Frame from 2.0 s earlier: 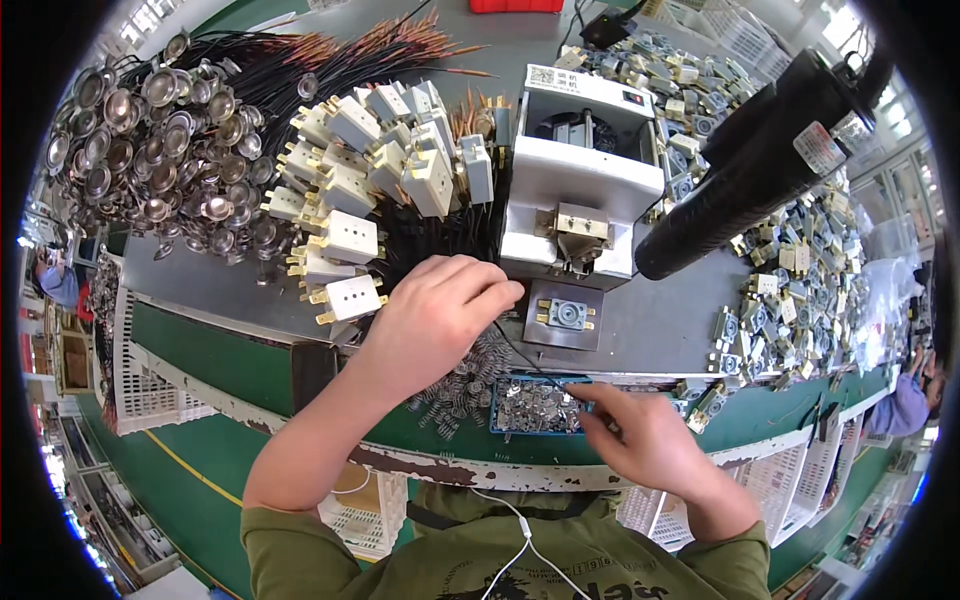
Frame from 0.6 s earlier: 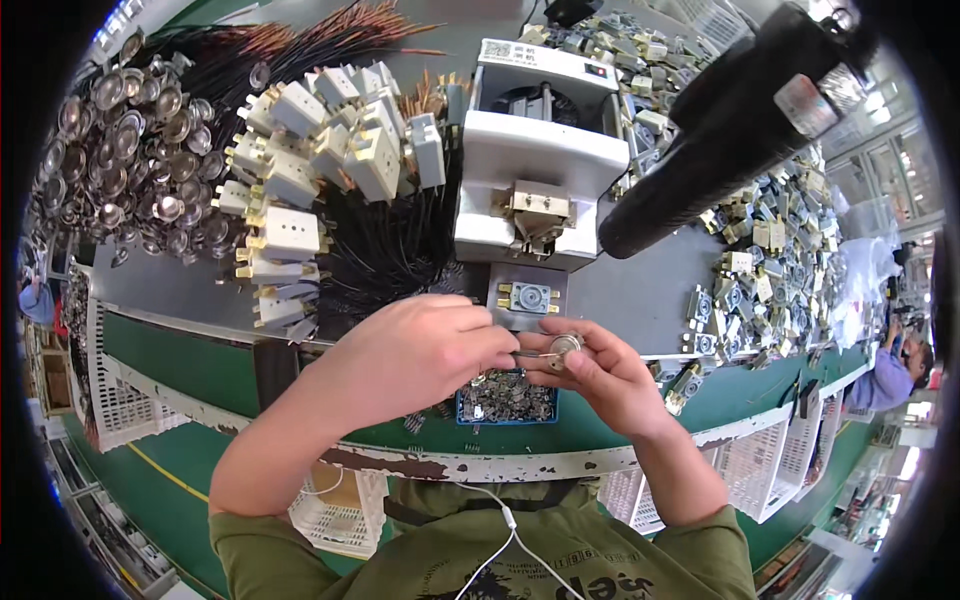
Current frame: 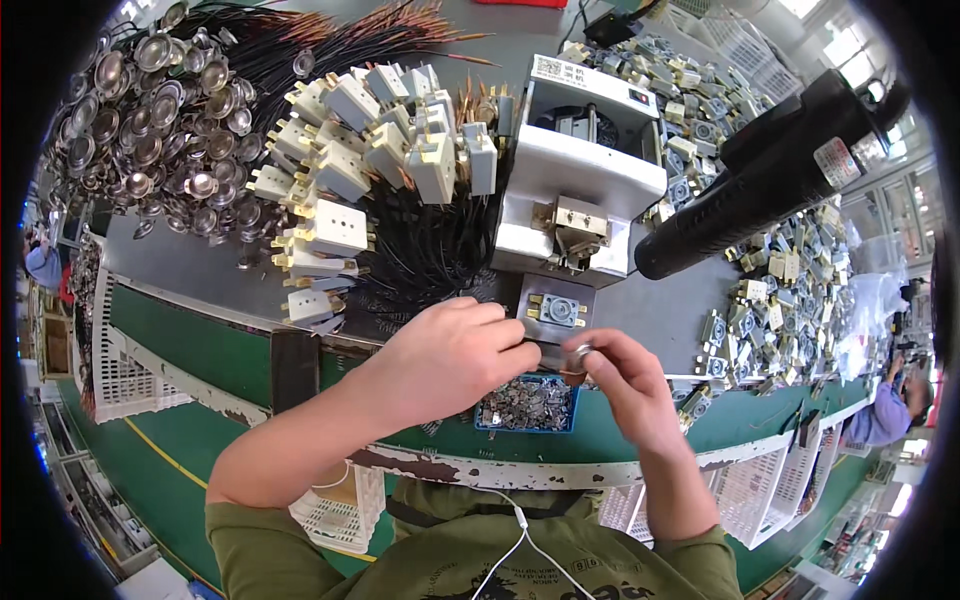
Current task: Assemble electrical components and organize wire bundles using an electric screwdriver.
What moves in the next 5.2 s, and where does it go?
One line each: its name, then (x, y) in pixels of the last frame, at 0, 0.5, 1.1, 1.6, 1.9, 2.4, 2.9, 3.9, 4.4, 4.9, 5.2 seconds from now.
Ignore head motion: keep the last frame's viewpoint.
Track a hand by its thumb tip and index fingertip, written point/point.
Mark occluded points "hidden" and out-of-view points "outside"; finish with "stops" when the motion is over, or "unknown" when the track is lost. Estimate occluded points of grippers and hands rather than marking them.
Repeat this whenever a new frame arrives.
black electric screwdriver: (768, 180) (768, 180) (768, 180) (826, 237) (760, 209) (709, 149) (766, 255) (726, 299) (692, 290) (765, 307) (813, 322)
metal disc with black wire: (581, 357) (563, 377) (566, 310) (559, 308) stops
left hand: (509, 370)/(522, 357) (524, 384)/(503, 367) (541, 333)/(554, 296) (510, 310)/(546, 294) (523, 314)/(555, 299) (531, 315)/(555, 303) (522, 315)/(551, 299) (524, 316)/(544, 304) (523, 320)/(546, 304) (528, 422)/(530, 414) (527, 422)/(532, 413)
right hand: (591, 355)/(571, 341) (562, 390)/(558, 347) (785, 313)/(828, 236) (830, 165)/(870, 102) (711, 156)/(827, 115) (615, 152)/(717, 27) (698, 218)/(831, 146) (634, 266)/(811, 194) (598, 276)/(748, 189) (736, 280)/(845, 216) (845, 291)/(914, 221)

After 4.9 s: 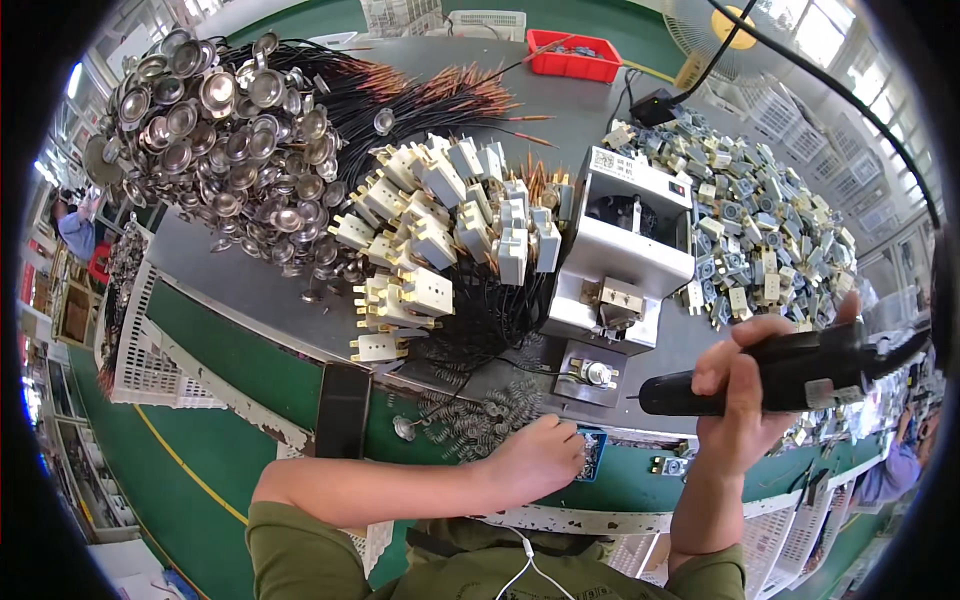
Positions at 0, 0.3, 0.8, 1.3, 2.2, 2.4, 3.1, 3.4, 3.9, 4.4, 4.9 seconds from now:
black electric screwdriver: (768, 375) (804, 385) (763, 308) (742, 298) (761, 350) (734, 337) (678, 300) (696, 318) (720, 331) (782, 311) (744, 267)
white and grey thermostat body: (594, 374) (594, 374) (594, 374) (594, 374) (594, 374) hidden hidden hidden hidden (600, 392) (391, 342)
left hand: (558, 470)/(561, 463) (557, 470)/(562, 463) (556, 469)/(568, 457) (562, 473)/(577, 457) (567, 388)/(575, 381) (564, 389)/(573, 382) (571, 390)/(573, 376) (579, 386)/(572, 360) (576, 393)/(583, 360) (570, 406)/(599, 386) (388, 349)/(391, 340)
right hand: (742, 355)/(839, 297) (822, 361)/(896, 295) (741, 272)/(844, 245) (687, 269)/(815, 224) (681, 330)/(826, 262) (658, 322)/(798, 257) (610, 313)/(736, 227) (606, 313)/(737, 222) (652, 327)/(783, 243) (752, 291)/(826, 240) (702, 383)/(729, 351)

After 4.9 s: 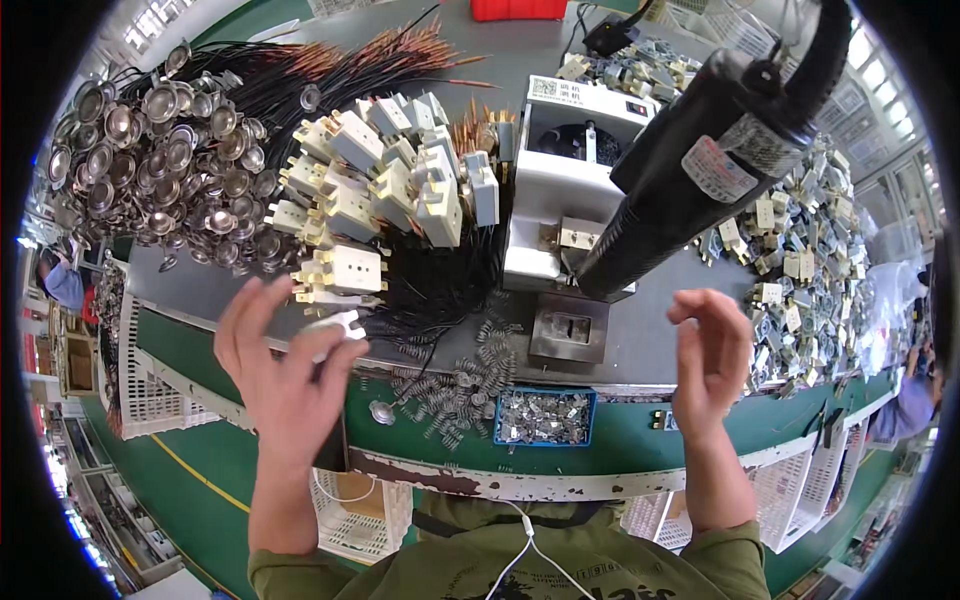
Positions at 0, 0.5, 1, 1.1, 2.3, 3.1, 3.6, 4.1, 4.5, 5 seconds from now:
white and grey thermostat body: hidden hidden (725, 231) (724, 228) (574, 337) (574, 329) stops
metal disc with black wire: (381, 411) hidden hidden hidden hidden (380, 416) (508, 417) (560, 416) (597, 395) (629, 413)
small coil spring: hidden hidden hidden hidden (456, 325) (421, 308) hidden hidden hidden hidden
left hand: (336, 336)/(334, 327) (458, 369)/(472, 346) (495, 345)/(499, 337) (494, 346)/(499, 339) (448, 337)/(464, 305) (418, 320)/(438, 289) (492, 363)/(513, 336) (496, 336)/(514, 318) (553, 343)/(573, 329) (560, 347)/(570, 333)
right hand: (693, 330)/(720, 291) (619, 344)/(605, 330) (738, 262)/(746, 237) (720, 241)/(732, 219) (607, 354)/(592, 313) (429, 408)/(424, 392) (497, 410)/(491, 364) (569, 425)/(547, 393) (588, 407)/(578, 374) (603, 435)/(601, 381)

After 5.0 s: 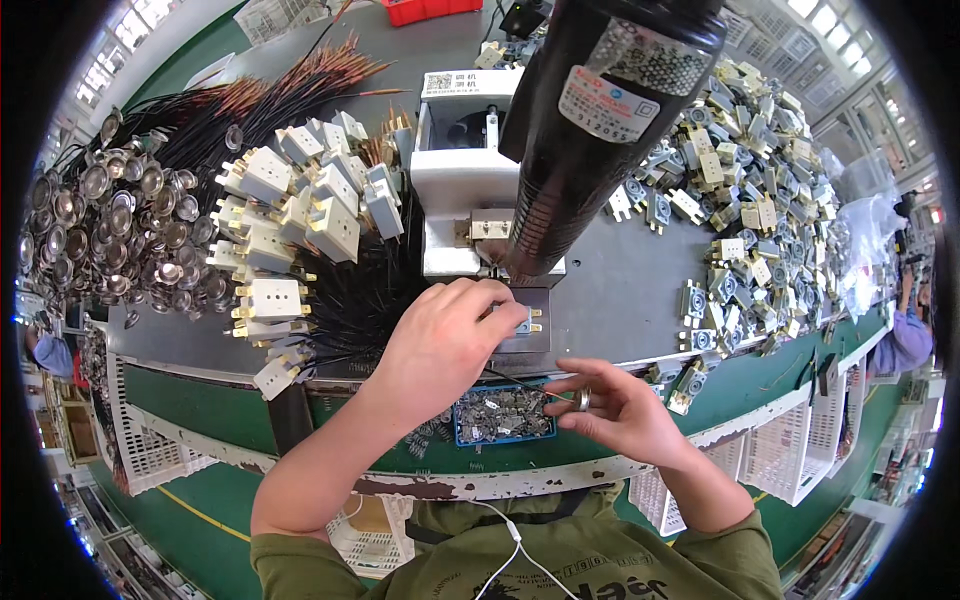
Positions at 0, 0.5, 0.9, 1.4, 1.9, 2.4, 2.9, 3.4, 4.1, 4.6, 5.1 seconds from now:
black electric screwdriver: (600, 120) (600, 120) (600, 120) (600, 120) (600, 120) (600, 120) (600, 120) (722, 193) (653, 167) (589, 125) (663, 195)
metal disc with black wire: (583, 399) (567, 374) (553, 361) (569, 354) (530, 377) (523, 389) (518, 321) stops
left hand: (504, 340)/(510, 324) (499, 397)/(496, 383) (493, 388)/(484, 375) (505, 396)/(500, 381) (461, 395)/(489, 373) (494, 407)/(486, 376) (505, 344)/(514, 308) (501, 338)/(515, 308) (486, 328)/(517, 308) (502, 332)/(526, 303) (491, 334)/(519, 305)
right hand: (566, 423)/(556, 368) (566, 384)/(544, 351) (561, 365)/(539, 338) (567, 358)/(553, 353) (538, 387)/(528, 377) (532, 404)/(515, 372) (669, 294)/(710, 182) (656, 112)/outside (541, 131)/(702, 28) (460, 213)/outside (531, 178)/(675, 49)

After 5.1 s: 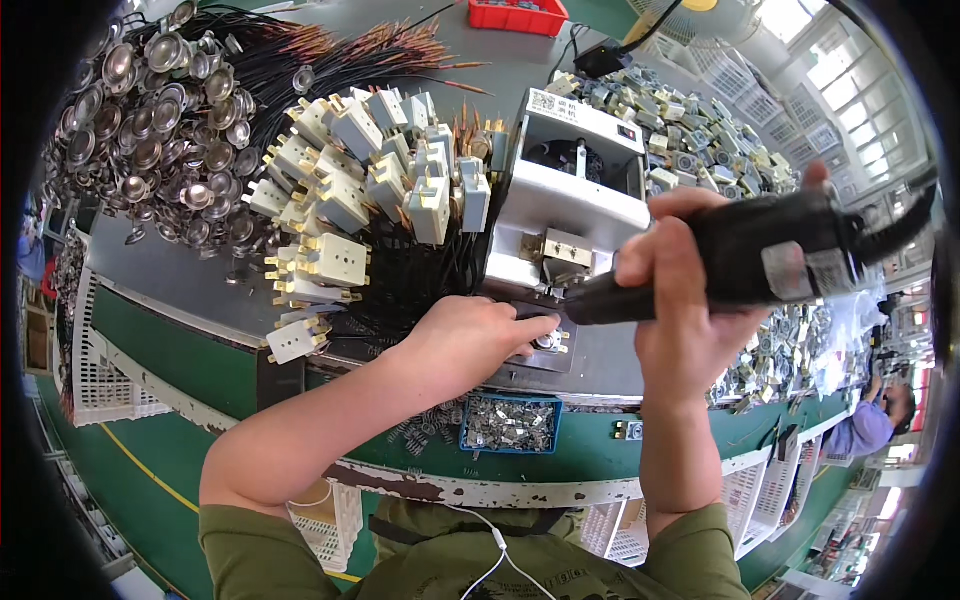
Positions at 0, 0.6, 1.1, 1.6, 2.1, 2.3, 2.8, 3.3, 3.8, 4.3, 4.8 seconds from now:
black electric screwdriver: (727, 262) (719, 252) (711, 246) (703, 206) (714, 294) (710, 291) (700, 304) (722, 313) (771, 311) (724, 258) (725, 262)
left hand: (514, 347)/(545, 325) (527, 353)/(547, 326) (526, 352)/(546, 325) (521, 353)/(542, 327) (523, 350)/(536, 326) (525, 350)/(534, 325) (523, 350)/(530, 327) (511, 353)/(537, 327) (510, 438)/(520, 425) (520, 444)/(534, 431) (523, 445)/(539, 429)
right hand: (664, 225)/(776, 164) (660, 214)/(763, 156) (649, 195)/(796, 167) (621, 178)/(753, 113) (655, 269)/(770, 208) (648, 270)/(768, 207) (624, 284)/(751, 216) (661, 297)/(799, 212) (779, 249)/(847, 199) (690, 213)/(807, 193) (678, 216)/(810, 185)

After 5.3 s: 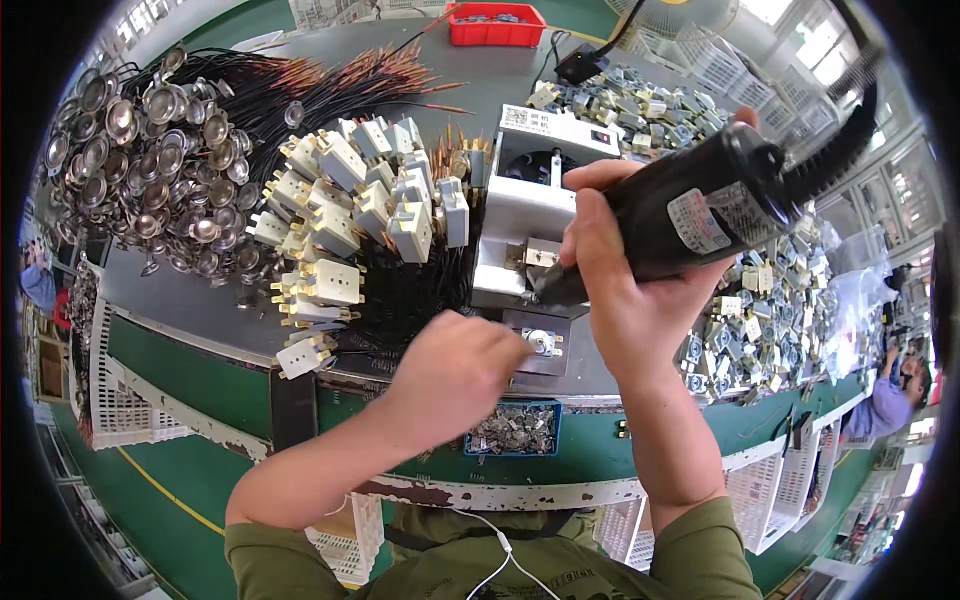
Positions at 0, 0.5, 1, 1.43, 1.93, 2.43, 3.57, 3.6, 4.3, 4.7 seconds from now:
black electric screwdriver: (675, 213) (684, 274) (677, 268) (668, 274) (653, 268) (619, 239) (727, 255) (726, 254) (694, 202) (694, 202)
white and grey thermostat body: (542, 343) hidden hidden hidden hidden hidden (552, 365) (550, 366) (422, 354) (319, 265)
left hand: (518, 377)/(522, 367) (510, 358)/(516, 351) (508, 361)/(511, 352) (505, 364)/(509, 355) (499, 359)/(511, 350) (512, 355)/(507, 328) (529, 372)/(547, 345) (528, 372)/(548, 346) (437, 361)/(464, 342) (358, 281)/(328, 253)
right hand: (590, 194)/(744, 125) (587, 268)/(750, 173) (584, 261)/(735, 177) (540, 307)/(640, 194) (529, 302)/(639, 176) (506, 302)/(568, 166) (687, 223)/(763, 171) (689, 222)/(757, 174) (532, 363)/(542, 304) (479, 344)/(483, 297)

